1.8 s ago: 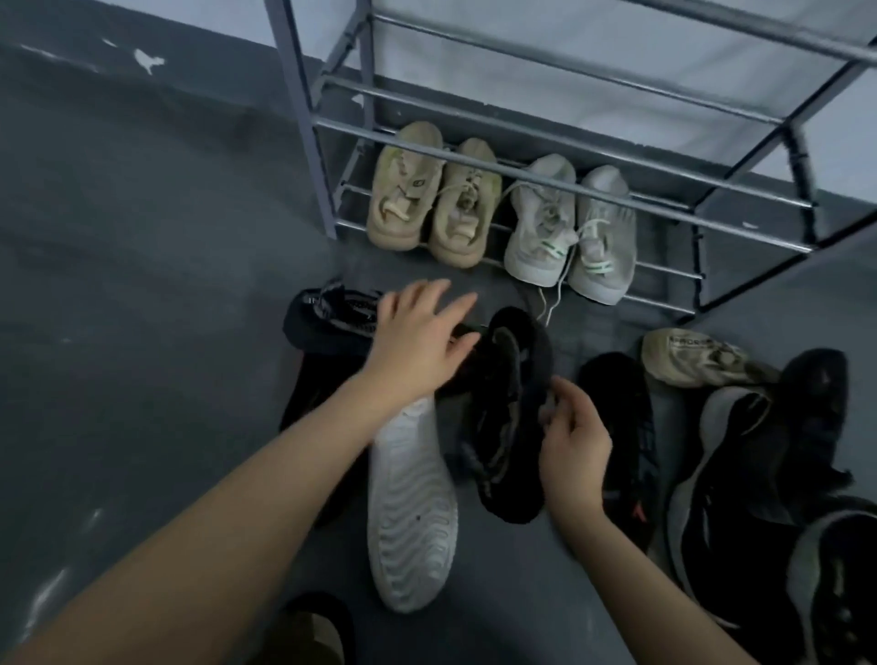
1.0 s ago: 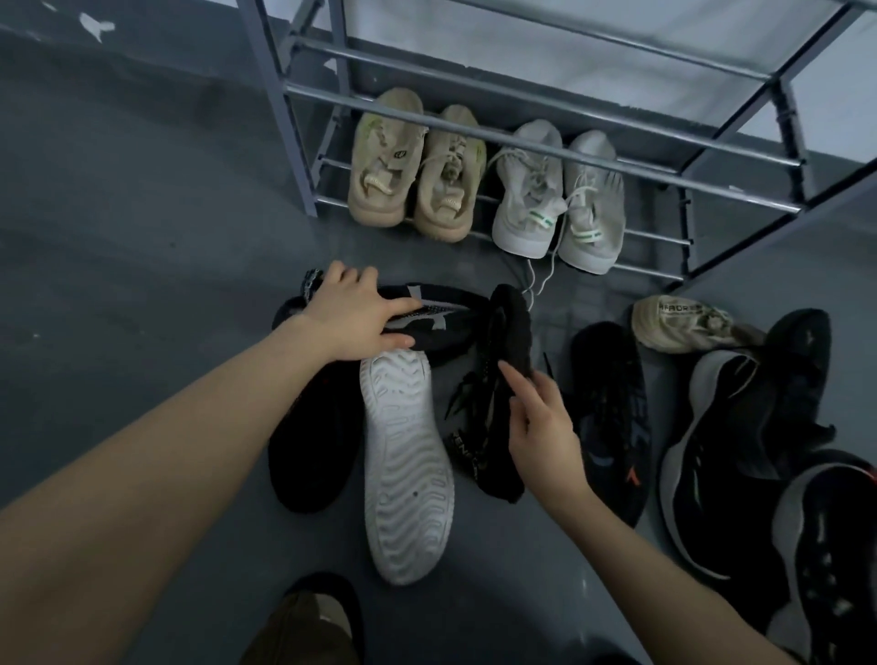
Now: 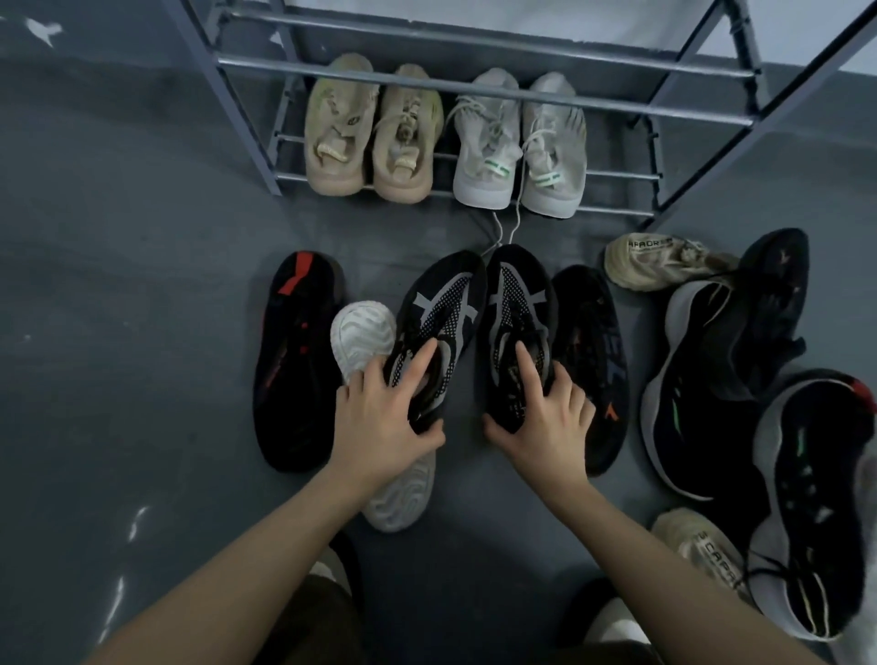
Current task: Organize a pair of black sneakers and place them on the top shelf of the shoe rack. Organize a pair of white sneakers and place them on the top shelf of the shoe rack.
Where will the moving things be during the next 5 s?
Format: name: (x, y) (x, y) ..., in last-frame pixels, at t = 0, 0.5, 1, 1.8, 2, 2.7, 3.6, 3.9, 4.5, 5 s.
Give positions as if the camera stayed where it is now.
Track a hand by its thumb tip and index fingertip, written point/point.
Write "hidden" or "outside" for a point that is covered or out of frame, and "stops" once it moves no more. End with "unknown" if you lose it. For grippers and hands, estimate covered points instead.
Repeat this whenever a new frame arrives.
black sneaker with grey stripes: (432, 336) (379, 141) outside outside outside (301, 28) stops
black sneaker with grey stripes: (519, 333) (520, 162) outside outside outside (410, 35) stops
white sneaker: (377, 398) (377, 398) (377, 398) (377, 398) (377, 398) (377, 398) (426, 372) (447, 371) (511, 362) (519, 348)
left hand: (443, 425)/(428, 336) (431, 272)/(371, 156) (344, 29)/outside (337, 26)/outside (339, 33)/outside (356, 329)/(362, 285) (397, 386)/(397, 347) (412, 374)/(403, 352) (462, 377)/(464, 350) (465, 404)/(476, 311)
right hand: (481, 416)/(526, 343) (455, 293)/(511, 192) (370, 53)/outside (357, 43)/outside (357, 44)/outside (386, 302)/(412, 251) (455, 412)/(447, 360) (487, 440)/(486, 375) (558, 339)/(557, 311) (538, 404)/(556, 346)

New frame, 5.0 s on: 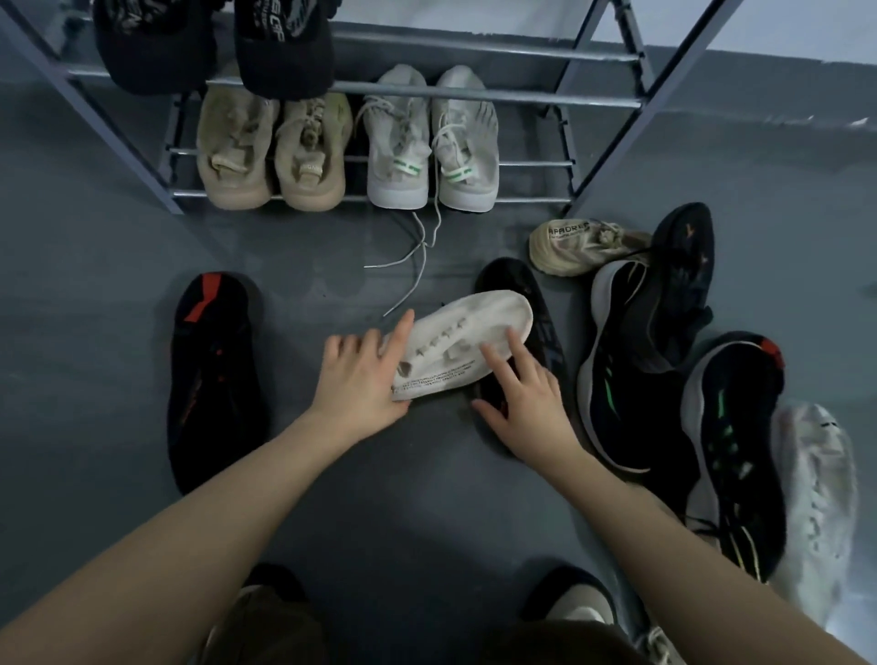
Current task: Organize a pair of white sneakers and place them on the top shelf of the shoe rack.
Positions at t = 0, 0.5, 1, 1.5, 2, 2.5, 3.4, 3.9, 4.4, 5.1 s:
white sneaker: (445, 348) (578, 387) (744, 427) (749, 402) (722, 337) (415, 337) (369, 433) (383, 394) (407, 360) (418, 340)
white sneaker: (814, 507) (814, 507) (814, 507) (790, 501) (851, 413) (533, 334) (380, 335) (327, 346) (326, 352) (317, 333)
left hand: (402, 412)/(400, 315) (551, 461)/(551, 355) (731, 502)/(739, 418) (737, 466)/(751, 393) (712, 410)/(717, 330) (435, 409)/(400, 340) (339, 402)/(288, 344) (335, 435)/(303, 370) (346, 430)/(312, 370) (364, 424)/(302, 350)
right hand: (474, 401)/(485, 341) (596, 440)/(620, 389) (807, 486)/(854, 450) (770, 482)/(830, 456) (818, 418)/outside (510, 384)/(580, 296) (376, 388)/(347, 327) (352, 445)/(397, 373) (389, 465)/(397, 384) (400, 429)/(424, 356)

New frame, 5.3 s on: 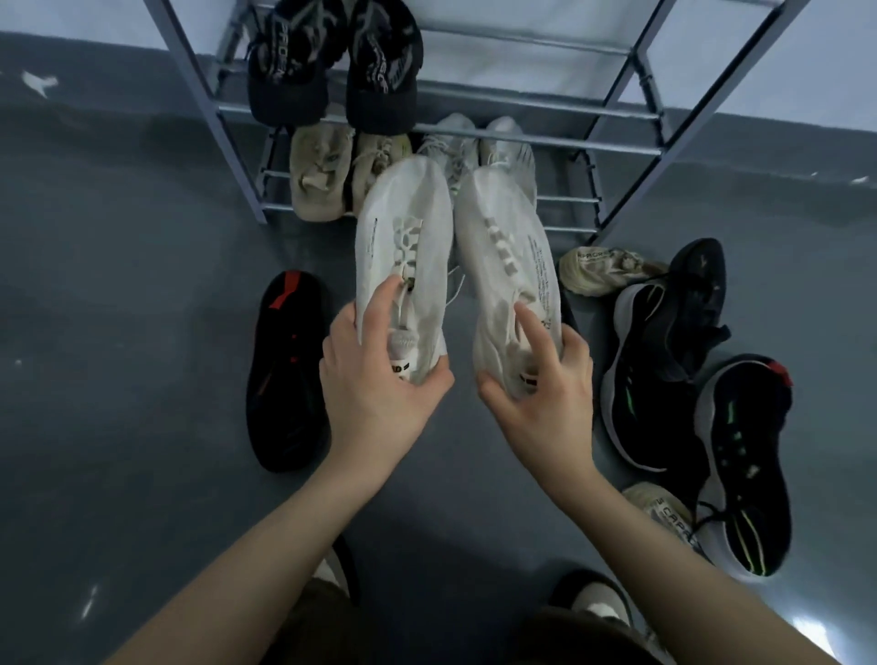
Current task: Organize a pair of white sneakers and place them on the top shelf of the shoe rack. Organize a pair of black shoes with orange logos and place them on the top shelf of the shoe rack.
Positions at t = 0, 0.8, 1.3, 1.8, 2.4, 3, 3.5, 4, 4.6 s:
white sneaker: (510, 278) (564, 55) (545, 75) (542, 101) stops
white sneaker: (404, 263) (481, 29) (478, 47) (483, 90) stops
black shoe with orange logos: (570, 322) (570, 322) (570, 322) (570, 322) (560, 351) (534, 359) (517, 388) (552, 367) (541, 365)
left hand: (451, 358)/(393, 278) (518, 98)/(484, 37) (510, 102)/(480, 65) (508, 131)/(483, 86) (531, 370)/(548, 327) (519, 393)/(552, 312) (491, 414)/(523, 343) (530, 405)/(529, 347) (529, 422)/(531, 344)
right hand: (480, 372)/(516, 302) (532, 111)/(569, 58) (514, 110)/(551, 87) (537, 134)/(579, 93) (540, 395)/(569, 360) (538, 425)/(559, 349) (541, 445)/(539, 370) (592, 392)/(600, 341) (646, 334)/(705, 314)

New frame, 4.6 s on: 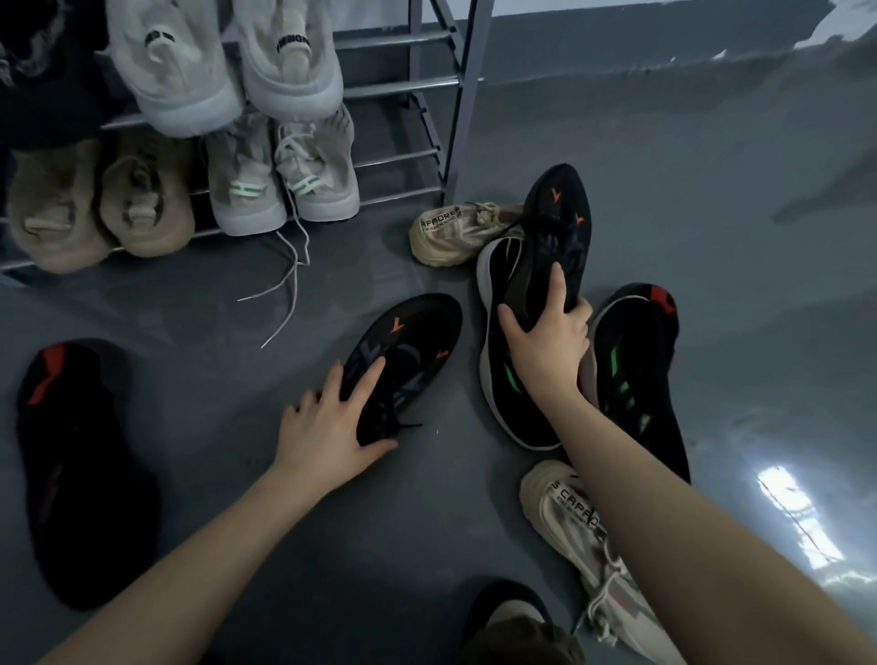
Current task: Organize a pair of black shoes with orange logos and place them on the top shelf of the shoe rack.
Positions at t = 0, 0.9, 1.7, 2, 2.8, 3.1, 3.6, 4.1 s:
black shoe with orange logos: (391, 373) (271, 398) (132, 312) outside outside outside outside outside
black shoe with orange logos: (552, 254) (385, 368) (349, 272) outside outside outside outside outside
left hand: (398, 439)/(376, 351) (323, 491)/(243, 410) (246, 440)/(135, 361) outside outside outside outside outside
right hand: (504, 302)/(563, 261) (371, 474)/(398, 389) (307, 433)/(332, 338) (41, 215)/(72, 14) outside outside outside outside

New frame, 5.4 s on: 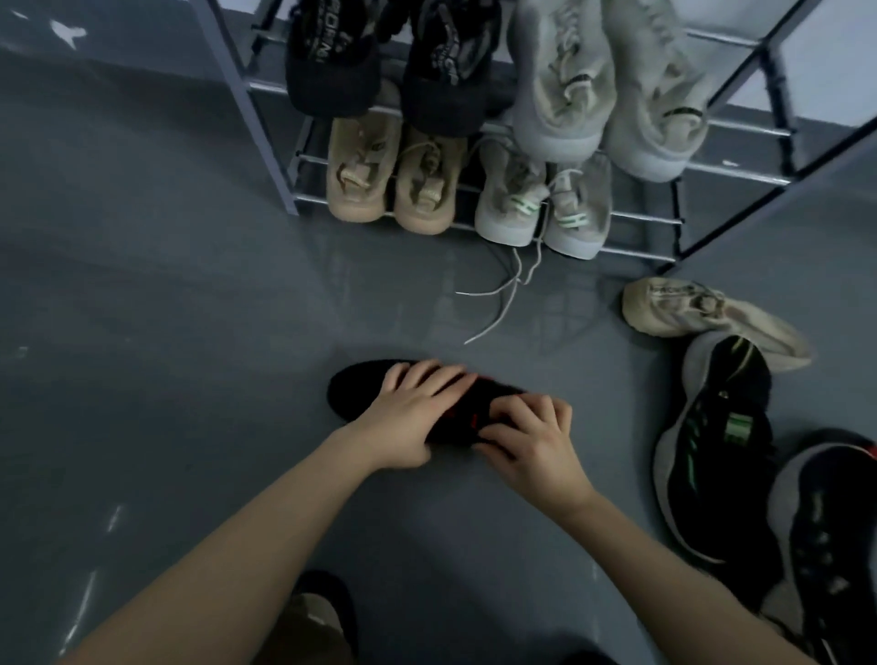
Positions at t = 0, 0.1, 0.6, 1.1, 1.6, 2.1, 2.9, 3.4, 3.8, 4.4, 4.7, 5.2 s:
black shoe with red heel stripe: (445, 406) (451, 412) (466, 394) (595, 440) (619, 459) (619, 459) (619, 459) (619, 459) (619, 459) (619, 459) (619, 459) (599, 450)
black shoe with red heel stripe: (863, 447) (863, 447) (863, 447) (863, 447) (863, 447) (863, 447) (791, 515) (830, 531) outside (871, 503) (617, 488) (496, 438)
black sneaker with green marks: (829, 548) (829, 548) (829, 548) (829, 548) outside (860, 537) (758, 476) (742, 464) stops
left hand: (431, 440)/(471, 363) (445, 449)/(457, 355) (466, 418)/(394, 340) (579, 445)/(553, 362) (720, 508)/(730, 450) (804, 518)/(824, 469) (797, 543)/(807, 508) outside outside outside (681, 460)/(687, 438) (481, 413)/(471, 376)
right hand: (477, 439)/(481, 428) (484, 445)/(493, 392) (498, 454)/(532, 389) (582, 506)/(644, 468) (767, 514)/(809, 492) (782, 537)/(863, 512) (803, 576)/(843, 570) outside outside outside (765, 481)/(742, 471) (559, 505)/(610, 430)

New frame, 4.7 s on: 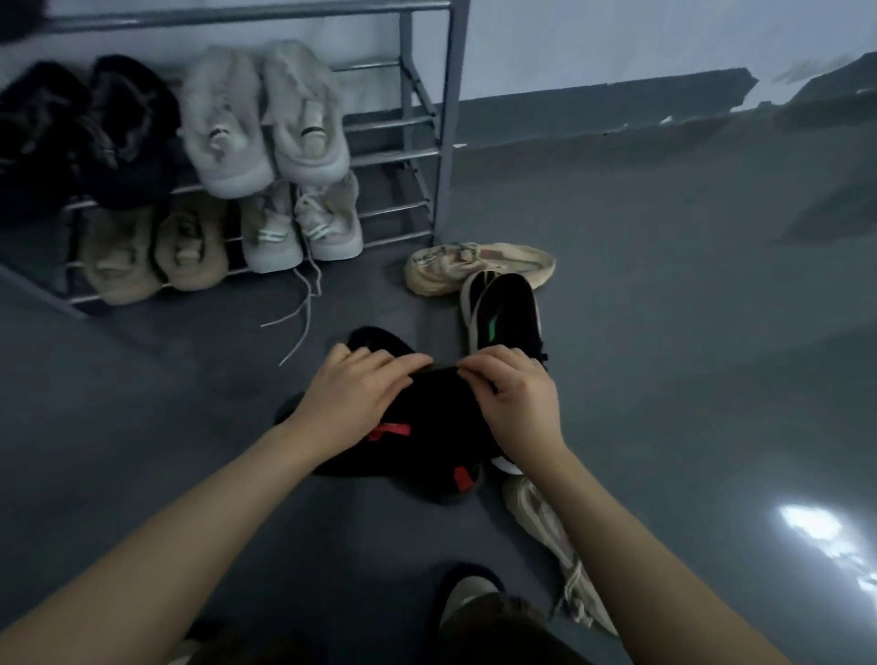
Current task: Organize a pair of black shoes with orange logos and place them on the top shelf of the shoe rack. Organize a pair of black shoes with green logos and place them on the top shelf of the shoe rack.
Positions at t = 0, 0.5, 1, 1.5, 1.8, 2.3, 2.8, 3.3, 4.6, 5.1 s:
black shoe with red heel stripe: (418, 418) (405, 401) (386, 409) (360, 406) (362, 378) (362, 200) outside outside outside outside
black shoe with red heel stripe: (411, 422) (325, 429) (288, 414) (275, 415) (259, 386) (165, 178) outside outside outside outside
black sneaker with green marks: (510, 343) (510, 343) (510, 343) (510, 343) (510, 343) (510, 343) (510, 343) (510, 343) (510, 343) (509, 361)
left hand: (409, 377)/(423, 359) (290, 413)/(277, 387) (327, 469)/(270, 408) (320, 480)/(261, 416) (308, 457)/(238, 392) (252, 309)/(106, 198) outside outside (249, 53)/(228, 17) (465, 341)/(468, 304)
right hand: (466, 365)/(460, 365) (391, 460)/(416, 382) (372, 451)/(395, 397) (343, 488)/(365, 413) (339, 466)/(358, 396) (306, 340)/(342, 234) outside outside (317, 25)/outside (471, 354)/(535, 311)

